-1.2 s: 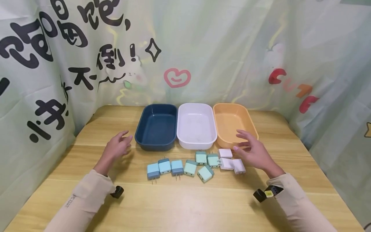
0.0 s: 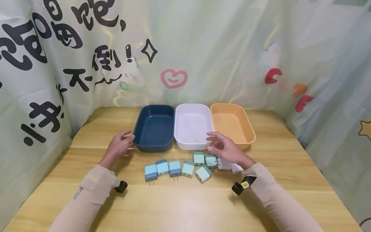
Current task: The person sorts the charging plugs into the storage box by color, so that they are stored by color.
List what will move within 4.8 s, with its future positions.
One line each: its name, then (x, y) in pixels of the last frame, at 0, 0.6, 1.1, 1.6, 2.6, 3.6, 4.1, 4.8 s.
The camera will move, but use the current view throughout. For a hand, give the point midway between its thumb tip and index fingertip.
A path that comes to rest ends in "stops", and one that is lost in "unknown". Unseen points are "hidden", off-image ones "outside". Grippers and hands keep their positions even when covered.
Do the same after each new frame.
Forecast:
blue charging plug: (174, 168) (174, 168) (174, 168) (174, 168) (174, 168) (175, 167) (175, 166) (175, 160)
right hand: (211, 142) (199, 144) (191, 147) (184, 152) (176, 166) (177, 168) (177, 166) (176, 161)

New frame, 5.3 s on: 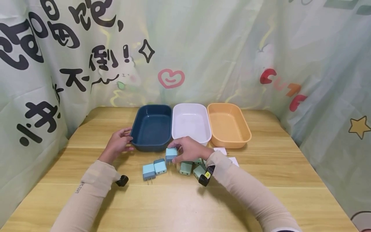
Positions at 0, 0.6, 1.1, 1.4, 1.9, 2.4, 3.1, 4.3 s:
blue charging plug: (172, 154) (169, 148) (168, 142) (166, 140) (164, 136) (162, 132) (158, 130) (162, 135)
right hand: (173, 156) (171, 149) (169, 144) (167, 141) (165, 137) (164, 134) (160, 131) (158, 129)

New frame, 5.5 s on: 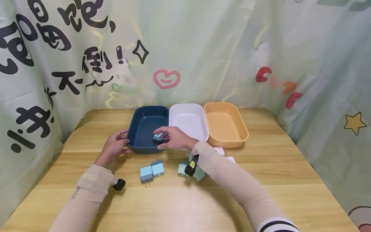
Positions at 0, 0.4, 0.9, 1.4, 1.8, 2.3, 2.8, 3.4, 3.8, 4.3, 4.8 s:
blue charging plug: (158, 168) (158, 168) (158, 168) (158, 168) (157, 168) (158, 169) (158, 169) (159, 168) (158, 166) (157, 161) (155, 158)
right hand: (158, 141) (159, 148) (161, 160) (161, 165) (160, 167) (160, 168) (160, 171) (161, 169) (160, 167) (159, 163) (158, 160)

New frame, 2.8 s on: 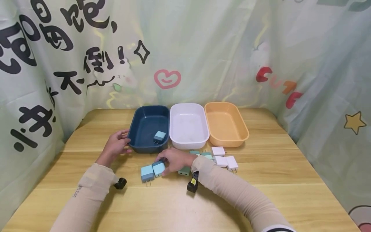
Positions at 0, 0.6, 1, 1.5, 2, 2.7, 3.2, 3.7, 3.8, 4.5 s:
blue charging plug: (159, 168) (160, 167) (159, 165) (158, 160) (156, 157) (154, 149) (155, 140) (154, 137) (154, 136) (152, 133)
right hand: (161, 170) (162, 168) (161, 166) (160, 162) (158, 160) (156, 149) (157, 141) (156, 137) (156, 136) (154, 133)

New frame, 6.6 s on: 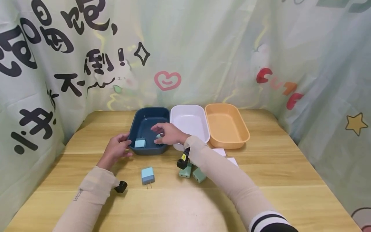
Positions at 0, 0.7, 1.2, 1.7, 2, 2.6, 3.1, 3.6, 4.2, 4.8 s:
blue charging plug: (148, 176) (148, 176) (148, 176) (148, 176) (148, 176) (148, 176) (147, 174) (144, 168) (142, 158) (142, 147)
right hand: (155, 136) (155, 149) (153, 165) (153, 171) (151, 173) (150, 176) (150, 175) (147, 169) (145, 158) (146, 148)

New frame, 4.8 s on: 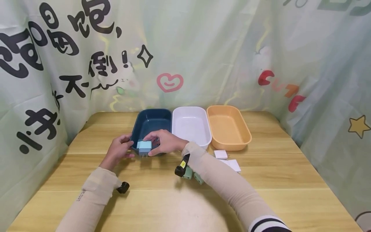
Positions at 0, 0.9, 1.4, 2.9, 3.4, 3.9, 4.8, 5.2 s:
blue charging plug: (144, 148) (147, 135) (147, 131) (151, 135) stops
right hand: (148, 148) (150, 137) (150, 131) (164, 132) (177, 139) (193, 154) (205, 174) (205, 177)

